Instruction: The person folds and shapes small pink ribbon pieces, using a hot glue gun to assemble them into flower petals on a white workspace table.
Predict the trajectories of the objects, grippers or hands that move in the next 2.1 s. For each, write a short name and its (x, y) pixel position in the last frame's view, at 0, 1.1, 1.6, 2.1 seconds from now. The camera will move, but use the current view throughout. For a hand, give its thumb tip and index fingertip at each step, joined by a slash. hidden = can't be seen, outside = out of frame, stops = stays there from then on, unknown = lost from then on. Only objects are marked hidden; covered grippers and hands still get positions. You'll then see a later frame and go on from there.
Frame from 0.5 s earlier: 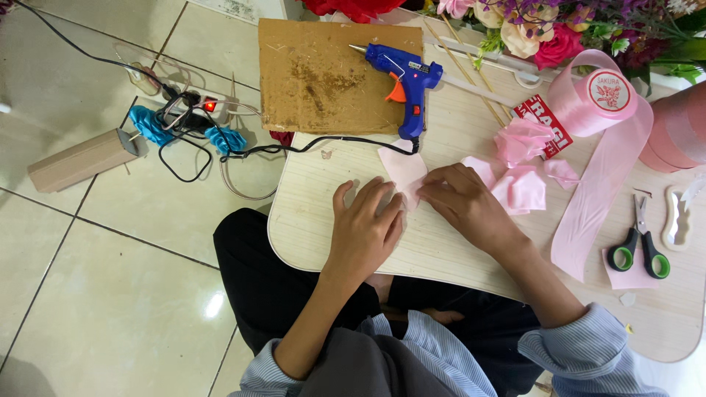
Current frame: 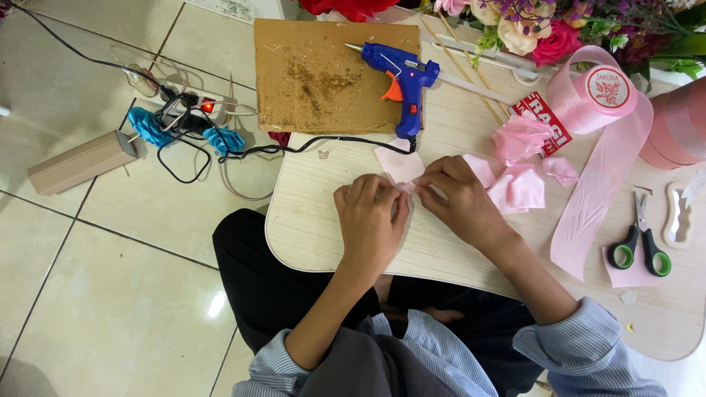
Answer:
left hand: (407, 196)/(399, 198) (408, 211)/(412, 194) stops

